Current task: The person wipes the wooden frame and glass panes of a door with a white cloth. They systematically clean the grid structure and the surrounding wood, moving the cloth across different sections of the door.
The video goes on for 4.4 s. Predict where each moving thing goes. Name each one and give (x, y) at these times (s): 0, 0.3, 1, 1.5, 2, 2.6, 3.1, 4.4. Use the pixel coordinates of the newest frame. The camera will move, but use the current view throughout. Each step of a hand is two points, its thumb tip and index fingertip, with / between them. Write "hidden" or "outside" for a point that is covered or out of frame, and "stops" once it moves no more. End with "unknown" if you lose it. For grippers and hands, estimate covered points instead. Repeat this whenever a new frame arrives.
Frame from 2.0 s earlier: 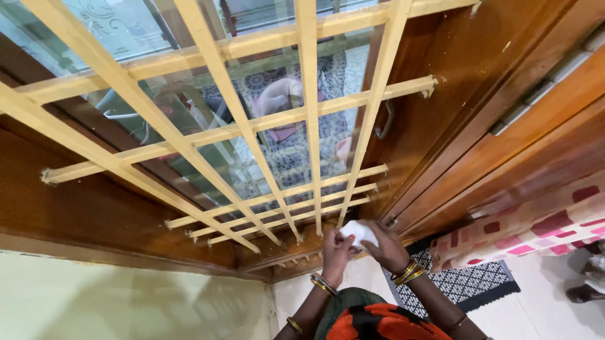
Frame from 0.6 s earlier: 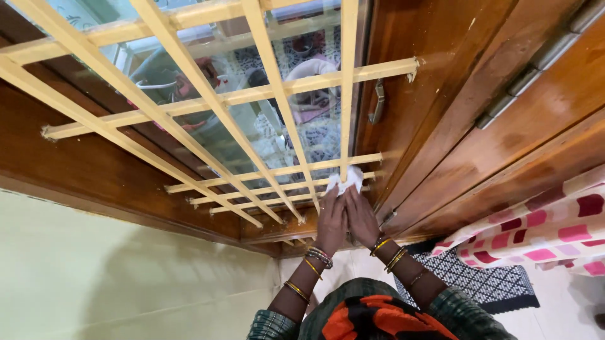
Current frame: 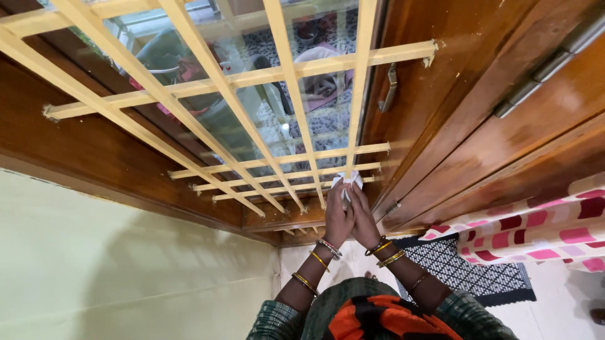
white cloth: (347, 183) (348, 194) (347, 196) (345, 224) (323, 219) (297, 112) (305, 152) (315, 183)
left hand: (350, 203)/(346, 182) (350, 210)/(343, 193) (348, 204)/(341, 189) (346, 220)/(344, 205) (311, 212)/(315, 200) (288, 132)/(282, 98) (303, 176)/(306, 162) (309, 186)/(304, 168)
right hand: (345, 216)/(351, 186) (351, 213)/(350, 194) (342, 212)/(341, 193) (342, 230)/(340, 209) (329, 204)/(321, 195) (301, 117)/(302, 93) (313, 175)/(314, 165) (320, 190)/(322, 176)

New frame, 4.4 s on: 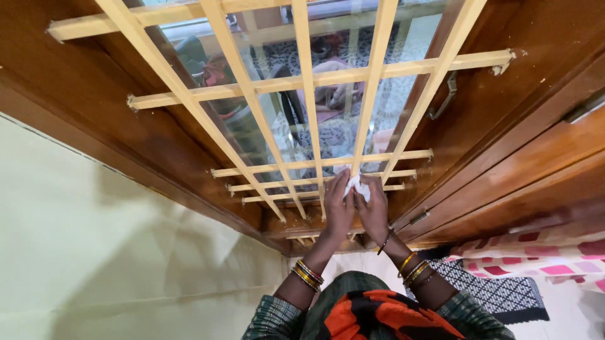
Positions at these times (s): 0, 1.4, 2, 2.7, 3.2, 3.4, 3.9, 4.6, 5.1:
white cloth: (355, 185) (347, 202) (346, 208) (337, 198) (324, 155) (311, 107) (312, 103) (320, 170) (323, 184)
left hand: (350, 188)/(347, 170) (346, 211)/(344, 195) (345, 200)/(344, 194) (332, 203)/(323, 188) (294, 166)/(276, 153) (317, 140)/(304, 108) (316, 130)/(313, 107) (314, 178)/(309, 162) (314, 188)/(310, 177)
right hand: (358, 193)/(361, 179) (350, 218)/(345, 201) (336, 221)/(334, 199) (343, 205)/(351, 190) (338, 153)/(353, 144) (310, 133)/(313, 106) (322, 116)/(324, 97) (324, 177)/(325, 165) (324, 191)/(329, 177)

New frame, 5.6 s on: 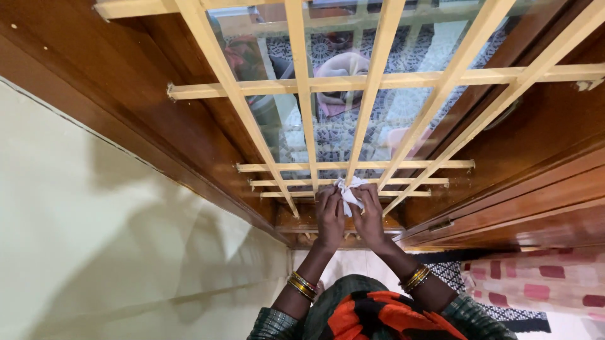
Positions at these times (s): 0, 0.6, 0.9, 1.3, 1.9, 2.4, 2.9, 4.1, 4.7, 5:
white cloth: (349, 193) (345, 201) (345, 206) (343, 201) (344, 209) (340, 217) (334, 211) (318, 173) (318, 191) (318, 209)
left hand: (340, 200)/(340, 193) (339, 206)/(336, 196) (338, 210)/(335, 201) (339, 208)/(337, 196) (341, 215)/(336, 200) (346, 220)/(338, 202) (334, 219)/(323, 206) (311, 187)/(311, 175) (312, 201)/(310, 192) (313, 211)/(314, 206)
right hand: (351, 203)/(353, 191) (349, 208)/(350, 192) (349, 216)/(350, 201) (348, 215)/(349, 199) (346, 221)/(349, 204) (334, 224)/(337, 204) (340, 224)/(338, 199) (322, 191)/(322, 171) (323, 207)/(321, 186) (323, 215)/(324, 201)

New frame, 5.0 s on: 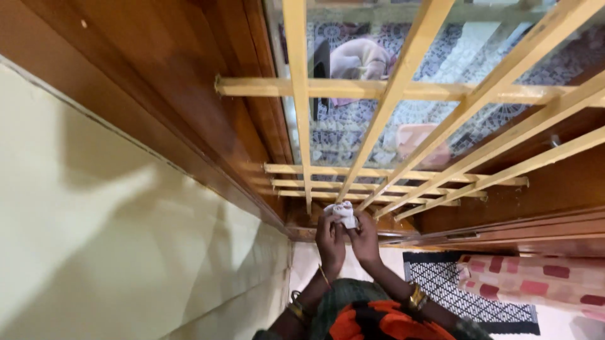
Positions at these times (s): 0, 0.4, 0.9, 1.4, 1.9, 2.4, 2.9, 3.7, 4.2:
white cloth: (342, 213) (341, 201) (336, 210) (335, 208) (334, 213) (338, 228) (360, 32) hidden hidden
left hand: (338, 216)/(339, 210) (336, 207)/(337, 203) (332, 213)/(332, 211) (329, 207)/(329, 199) (332, 212)/(329, 200) (331, 218)/(325, 206) (320, 113)/outside unknown
right hand: (346, 220)/(347, 204) (343, 210)/(344, 195) (339, 220)/(339, 206) (334, 210)/(333, 200) (331, 224)/(328, 207) (337, 238)/(336, 219) (371, 89)/outside unknown

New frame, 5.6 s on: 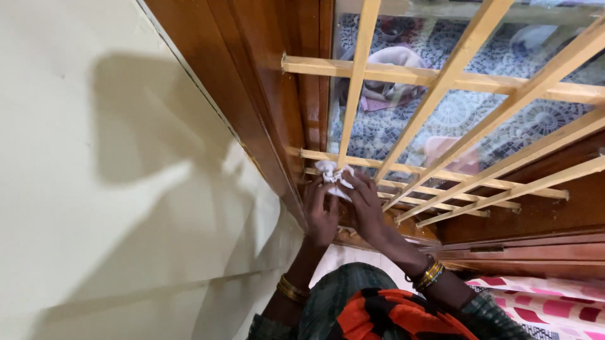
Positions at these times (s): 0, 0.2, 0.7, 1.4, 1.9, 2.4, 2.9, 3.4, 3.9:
white cloth: (335, 178) (341, 180) (338, 181) (333, 191) (330, 200) (335, 202) (333, 202) (330, 207) (327, 214)
left hand: (335, 192)/(333, 181) (338, 193)/(329, 172) (330, 192)/(329, 178) (332, 203)/(327, 187) (332, 208)/(325, 195) (331, 200)/(331, 191) (331, 209)/(328, 196) (325, 195)/(330, 192) (324, 221)/(314, 207)
right hand: (345, 200)/(341, 180) (346, 199)/(346, 175) (341, 205)/(341, 184) (339, 217)/(338, 192) (340, 219)/(335, 200) (337, 212)/(334, 197) (327, 217)/(330, 198) (325, 221)/(326, 195) (336, 226)/(342, 209)

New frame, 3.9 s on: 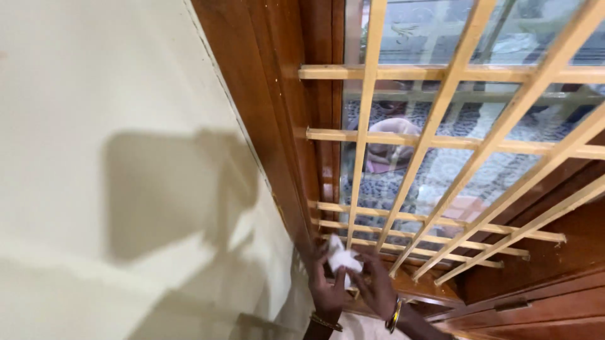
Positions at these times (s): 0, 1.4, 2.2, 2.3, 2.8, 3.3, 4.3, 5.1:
white cloth: (342, 259) (361, 218) (365, 215) (375, 213) (398, 229) (420, 218) (458, 218) (488, 230)
left hand: (340, 266)/(330, 252) (350, 242)/(340, 230) (360, 230)/(367, 210) (361, 234)/(369, 214) (392, 228)/(396, 213) (407, 235)/(415, 220) (445, 239)/(461, 216) (485, 241)/(501, 227)
right hand: (352, 272)/(356, 255) (367, 250)/(358, 232) (381, 235)/(372, 204) (384, 241)/(374, 211) (411, 250)/(404, 228) (429, 244)/(423, 220) (464, 241)/(464, 214) (492, 255)/(497, 231)

